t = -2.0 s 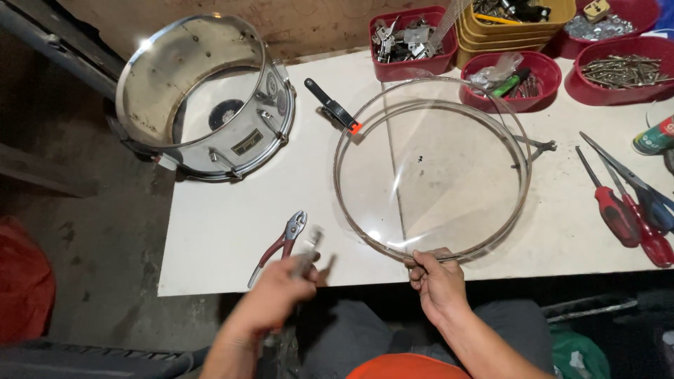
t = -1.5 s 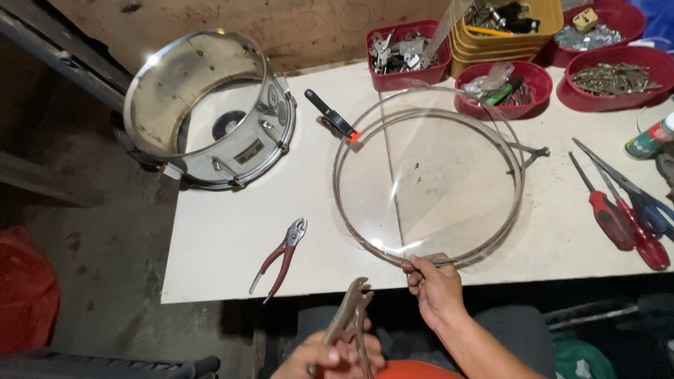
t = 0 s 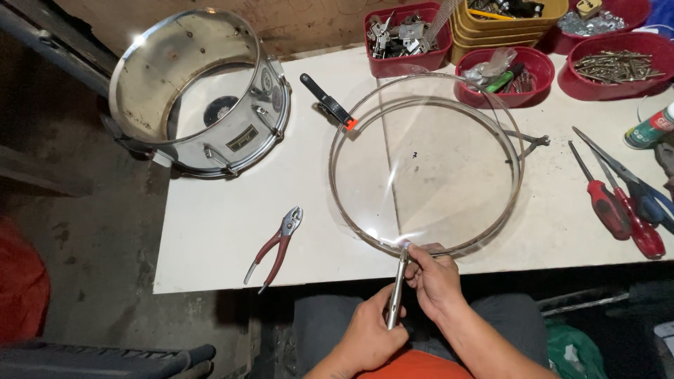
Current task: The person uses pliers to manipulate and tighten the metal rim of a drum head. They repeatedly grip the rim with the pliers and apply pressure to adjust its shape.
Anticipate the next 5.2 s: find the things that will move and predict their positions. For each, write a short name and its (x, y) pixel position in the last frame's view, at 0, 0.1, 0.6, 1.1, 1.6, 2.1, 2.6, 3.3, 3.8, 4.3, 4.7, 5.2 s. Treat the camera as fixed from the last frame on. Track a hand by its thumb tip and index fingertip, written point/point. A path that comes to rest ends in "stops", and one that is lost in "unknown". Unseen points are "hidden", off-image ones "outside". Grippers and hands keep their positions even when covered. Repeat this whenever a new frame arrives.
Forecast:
clear drum head with metal rim and spring clamp: (427, 164) (426, 164) (426, 163) (424, 163) (425, 161) (427, 163) (426, 161) (426, 161) (427, 159) (426, 161) (420, 151) (413, 144)
silver locking pliers: (397, 291) (397, 290) (396, 289) (394, 288) (387, 293) (325, 268) (320, 268) (363, 286) (358, 291) (319, 313) (268, 290) (287, 297)
left hand: (397, 328)/(412, 293) (397, 329)/(410, 298) (398, 325)/(408, 306) (395, 322)/(405, 306) (386, 331)/(395, 314) (319, 298)/(331, 293) (305, 318)/(305, 289) (375, 287)/(370, 271) (362, 295)/(357, 295) (298, 325)/(302, 325) (230, 268)/(250, 266) (283, 258)/(301, 268)
right hand: (409, 245)/(418, 253) (409, 245)/(419, 254) (408, 246)/(412, 253) (411, 247)/(408, 263) (409, 244)/(408, 250) (411, 246)/(408, 251) (410, 245)/(406, 251) (411, 246)/(409, 251) (411, 246)/(410, 251) (410, 244)/(409, 249) (407, 230)/(403, 239) (403, 219)/(400, 228)

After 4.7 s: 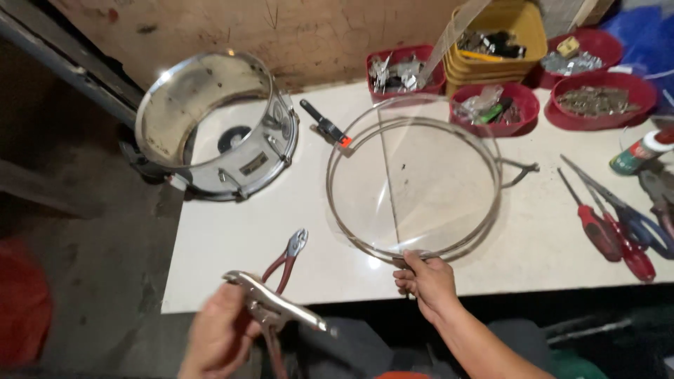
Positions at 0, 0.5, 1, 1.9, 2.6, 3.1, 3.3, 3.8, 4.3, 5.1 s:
silver locking pliers: (272, 306) (290, 313) (338, 310) (388, 284) (387, 282) (386, 280) (386, 279) (394, 275) (388, 291) (384, 290)
red-handled slip-joint pliers: (286, 259) (286, 259) (286, 259) (286, 259) (286, 259) (286, 259) (286, 259) (286, 259) (286, 259) (299, 269)
left hand: (237, 284)/(255, 283) (286, 276)/(303, 285) (342, 343)/(367, 312) (395, 303)/(394, 303) (388, 293)/(390, 295) (387, 292)/(391, 297) (388, 289)/(391, 297) (398, 277)/(391, 301) (375, 267)/(368, 289) (304, 295)/(306, 294)
right hand: (405, 250)/(401, 259) (400, 240)/(398, 248) (401, 241)/(398, 250) (399, 242)/(400, 249) (400, 244)/(401, 249) (398, 245)/(401, 250) (398, 245)/(400, 249) (390, 354)/(379, 339) (372, 348)/(376, 350) (363, 347)/(368, 352)

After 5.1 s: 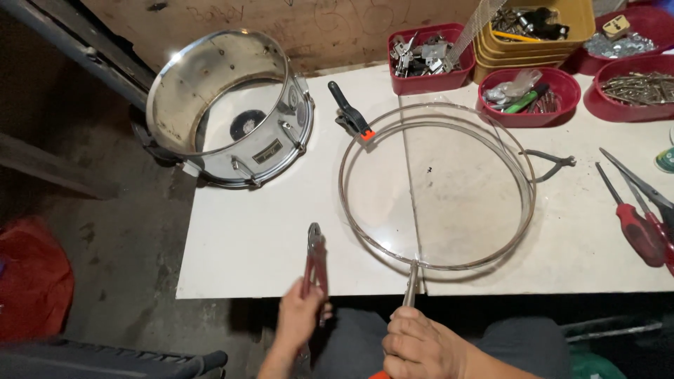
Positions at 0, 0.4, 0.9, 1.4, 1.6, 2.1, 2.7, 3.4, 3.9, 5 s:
clear drum head with metal rim and spring clamp: (437, 184) (439, 191) (440, 196) stops
silver locking pliers: (410, 297) (412, 301) (411, 306) (412, 309) (413, 311) (411, 310) stops
red-handled slip-joint pliers: (315, 263) (376, 305) (382, 303) (382, 304) (383, 303) (381, 302) (386, 303) (384, 302) (372, 299) (374, 299)
left hand: (319, 289)/(321, 289) (373, 345)/(393, 326) (375, 340)/(398, 314) (377, 335)/(399, 308) (378, 335)/(400, 310) (377, 326)/(392, 326) (380, 331)/(398, 312) (380, 343)/(389, 339) (362, 342)/(375, 328) (361, 337)/(370, 342)
right hand: (387, 358)/(391, 362) (385, 361)/(397, 362) (387, 364)/(396, 366) (392, 375)/(386, 372) (392, 374)/(387, 373) (388, 367)/(387, 371) (380, 364)/(393, 370) stops

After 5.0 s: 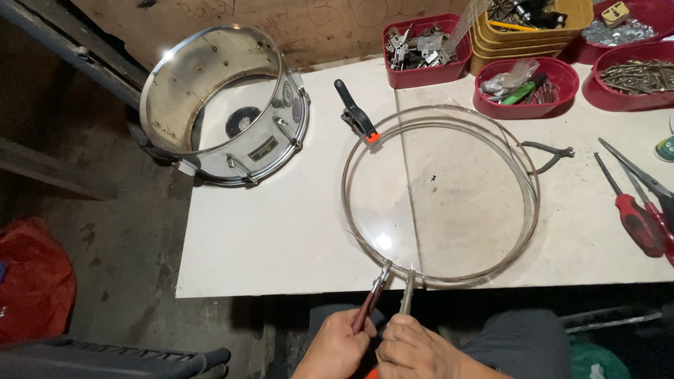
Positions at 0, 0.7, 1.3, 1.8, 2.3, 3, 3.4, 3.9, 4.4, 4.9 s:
silver locking pliers: (406, 302) (405, 302) (406, 299) (404, 299) (399, 302) (391, 301) (380, 303) (374, 307) (378, 308) (380, 306)
red-handled slip-joint pliers: (373, 296) (382, 301) (369, 293) (353, 298) (334, 258) stops
left hand: (361, 334)/(370, 338) (370, 339)/(377, 341) (358, 331)/(370, 330) (339, 337)/(353, 327) (330, 284)/(328, 267) (382, 321)/(373, 333) (378, 329)/(386, 321) (373, 339)/(382, 326) (374, 343)/(385, 330) (378, 338)/(387, 326)
right hand: (380, 363)/(384, 366) (378, 369)/(380, 365) (380, 362)/(384, 364) (376, 352)/(382, 360) (383, 357)/(375, 347) (377, 357)/(363, 346) (382, 370)/(380, 350) (424, 299)/(416, 297) (433, 286)/(421, 286) (430, 279)/(426, 285)

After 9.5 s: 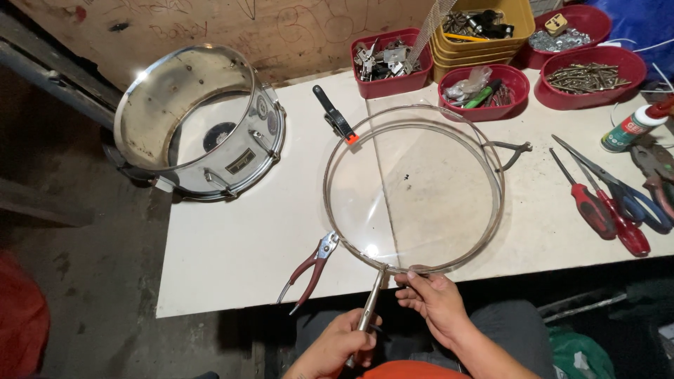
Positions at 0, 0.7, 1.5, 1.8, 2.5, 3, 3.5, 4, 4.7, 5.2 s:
clear drum head with metal rim and spring clamp: (415, 187) (421, 191) (419, 194) (420, 190) (420, 193) (418, 192) (418, 191) (423, 196) (429, 197) (428, 200)
silver locking pliers: (369, 307) (284, 278) (266, 244) (267, 241) (269, 239) (268, 248) stops
red-handled slip-joint pliers: (315, 262) (315, 262) (315, 262) (315, 262) (315, 262) (308, 262) (294, 258) (295, 258) (305, 241) (297, 258)
left hand: (372, 342)/(380, 326) (293, 310)/(285, 275) (268, 260)/(259, 244) (267, 260)/(257, 243) (275, 257)/(256, 244) (312, 276)/(303, 258) (296, 272)/(286, 253) (303, 271)/(290, 251) (307, 234)/(287, 203) (305, 276)/(290, 253)
right hand: (409, 273)/(402, 274) (421, 271)/(420, 274) (476, 256)/(468, 260) (479, 254)/(476, 250) (482, 253)/(481, 249) (481, 254)/(478, 249) (483, 258)/(480, 248) (478, 259)/(481, 245) (512, 238)/(510, 230) (517, 245)/(515, 234)

